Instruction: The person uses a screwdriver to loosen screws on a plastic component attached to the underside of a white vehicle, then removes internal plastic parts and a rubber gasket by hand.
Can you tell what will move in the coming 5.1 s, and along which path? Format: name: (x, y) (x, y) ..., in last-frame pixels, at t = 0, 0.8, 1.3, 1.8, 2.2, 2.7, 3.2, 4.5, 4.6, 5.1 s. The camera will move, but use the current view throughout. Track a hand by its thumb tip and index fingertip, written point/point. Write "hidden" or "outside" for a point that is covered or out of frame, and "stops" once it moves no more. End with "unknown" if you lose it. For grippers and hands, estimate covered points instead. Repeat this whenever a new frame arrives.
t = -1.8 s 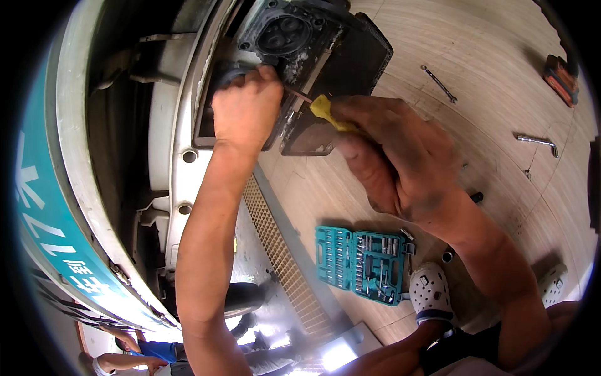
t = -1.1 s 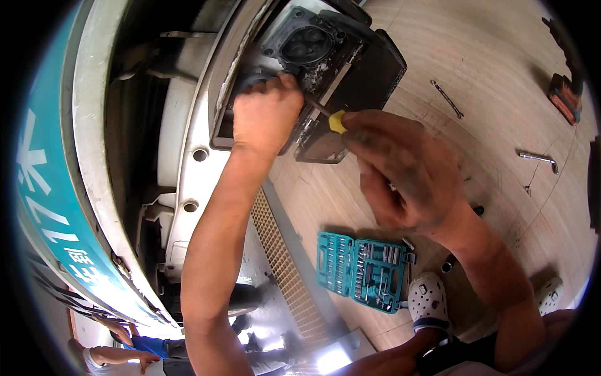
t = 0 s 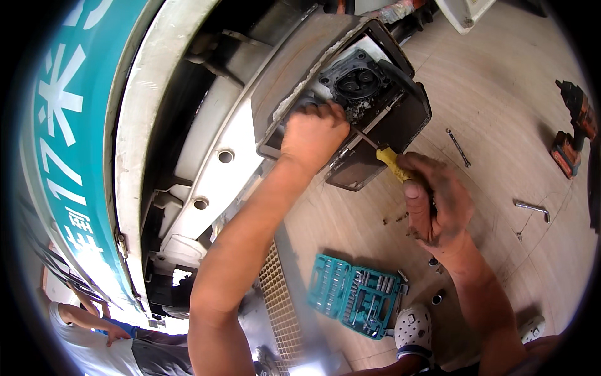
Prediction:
yellow-handled screwdriver: (388, 158) (382, 159) (383, 157) (387, 156) (380, 154) (389, 156) (382, 161) (434, 157) (467, 161) (403, 147)
left hand: (325, 124)/(325, 108) (328, 125)/(327, 109) (327, 117)/(326, 109) (330, 120)/(334, 117) (329, 119)/(329, 104) (332, 125)/(330, 111) (333, 127)/(332, 112) (331, 122)/(327, 120) (348, 138)/(343, 135) (409, 261)/(407, 258)
right hand: (407, 183)/(406, 158) (397, 188)/(399, 162) (396, 170)/(401, 143) (405, 173)/(413, 152) (405, 176)/(403, 155) (409, 173)/(411, 154) (407, 177)/(404, 159) (477, 173)/(482, 160) (517, 168)/(523, 152) (451, 191)/(469, 134)

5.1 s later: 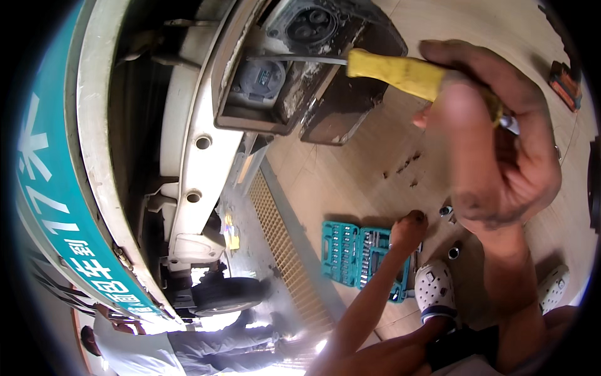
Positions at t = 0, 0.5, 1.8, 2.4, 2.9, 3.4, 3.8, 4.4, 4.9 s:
yellow-handled screwdriver: (376, 67) (341, 74) (336, 73) (345, 69) (323, 58) (320, 72) (310, 77) (307, 84) (319, 83)
left hand: (424, 215)/(421, 212) (369, 159)/(372, 153) (295, 74)/(289, 56) (295, 70)/(287, 54) (287, 53)/(307, 43) (280, 46)/(304, 37) (280, 38)/(304, 19) (275, 36)/(311, 19) (254, 36)/(318, 1)
right hand: (455, 114)/(461, 41) (360, 107)/(366, 73) (358, 101)/(369, 74) (353, 98)/(366, 67) (347, 108)/(351, 83) (332, 81)/(362, 73) (316, 80)/(333, 15) (346, 86)/(331, 55) (362, 89)/(344, 57)

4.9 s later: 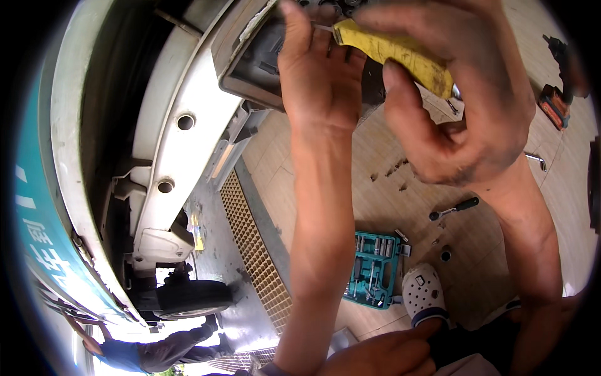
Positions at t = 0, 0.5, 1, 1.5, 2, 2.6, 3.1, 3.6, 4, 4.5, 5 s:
yellow-handled screwdriver: (366, 41) (371, 36) (365, 35) (364, 32) (364, 34) (368, 36) (403, 28) (401, 18) (412, 3) (402, 9) (391, 3)
left hand: outside (292, 4)/outside (299, 31)/(320, 25) (304, 57)/(265, 40) (298, 65)/(259, 40) (298, 54)/(283, 53) (301, 45)/(292, 45) (293, 50)/(289, 47) (287, 44)/(279, 40) (283, 54)/(280, 47) (282, 53)/(279, 44)
right hand: (413, 57)/(404, 20) (413, 57)/(407, 19) (412, 55)/(403, 13) (388, 54)/(381, 4) (379, 67)/(376, 37) (391, 89)/(382, 44) (412, 67)/(419, 21) (410, 36)/(411, 7) (431, 28)/outside (408, 39)/outside (409, 41)/outside

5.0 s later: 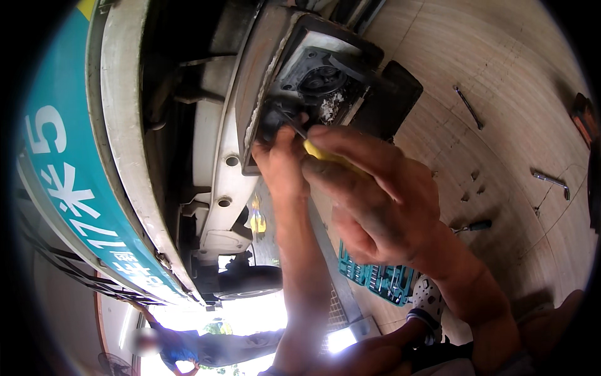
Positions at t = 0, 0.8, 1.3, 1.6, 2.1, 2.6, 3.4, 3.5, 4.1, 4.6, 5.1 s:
yellow-handled screwdriver: (316, 150) (322, 151) (320, 149) (324, 149) (332, 151) (371, 125) (350, 135) (357, 133) (339, 149) (359, 131) (340, 150)
left hand: (288, 125)/(285, 112) (292, 121)/(290, 109) (291, 116)/(296, 107) (295, 115)/(299, 109) (301, 111)/(313, 111) (306, 104)/(310, 108) (305, 102)/(311, 107) (308, 101)/(313, 106) (306, 104)/(315, 107) (303, 103)/(314, 110) (306, 101)/(317, 103)
right hand: (331, 183)/(317, 150) (341, 175)/(337, 142) (349, 160)/(342, 129) (357, 172)/(360, 131) (389, 182)/(391, 134) (406, 144)/(419, 100) (395, 170)/(404, 117) (394, 160)/(405, 114) (374, 192)/(384, 144) (399, 158)/(405, 118) (369, 178)/(388, 138)

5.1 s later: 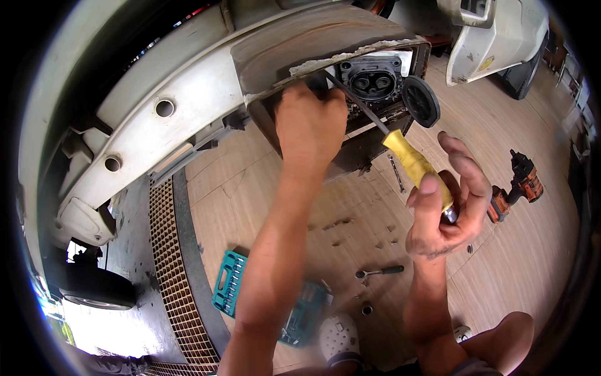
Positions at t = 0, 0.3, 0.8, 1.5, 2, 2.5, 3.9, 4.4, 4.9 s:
yellow-handled screwdriver: (397, 144) (398, 140) (401, 142) (403, 141) (407, 142) (407, 136) (425, 122) (417, 121) (448, 134)
left hand: (324, 91)/(320, 100) (320, 89)/(319, 97) (322, 90)/(319, 98) (323, 89)/(318, 96) (321, 90)/(328, 99) (318, 88)/(325, 97) (319, 81)/(324, 85) (322, 83)/(327, 89) (322, 81)/(327, 91)
right hand: (440, 171)/(456, 149) (448, 162)/(452, 144) (445, 167)/(455, 143) (447, 161)/(465, 143) (437, 173)/(459, 150) (444, 155)/(457, 133) (484, 143)/(474, 119) (467, 125)/(476, 106) (507, 156)/(529, 120)

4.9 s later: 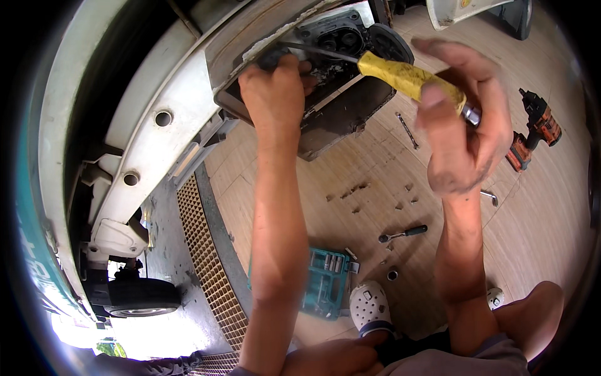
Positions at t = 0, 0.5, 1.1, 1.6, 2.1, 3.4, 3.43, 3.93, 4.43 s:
yellow-handled screwdriver: (376, 66) (375, 66) (384, 68) (381, 61) (381, 66) (393, 54) (395, 54) (392, 61) (441, 106)
left hand: (289, 56)/(299, 63) (291, 57)/(303, 65) (288, 59)/(297, 63) (291, 58)/(295, 60) (288, 57)/(299, 61) (288, 56)/(295, 60) (287, 56)/(295, 59) (281, 52)/(290, 58) (297, 72)/(291, 68)
right hand: (459, 69)/(487, 23) (429, 57)/(429, 44) (444, 68)/(430, 63) (432, 72)/(426, 53) (441, 58)/(440, 44) (445, 79)/(458, 46) (445, 77)/(452, 47) (463, 67)/(446, 55) (530, 141)/(515, 128)

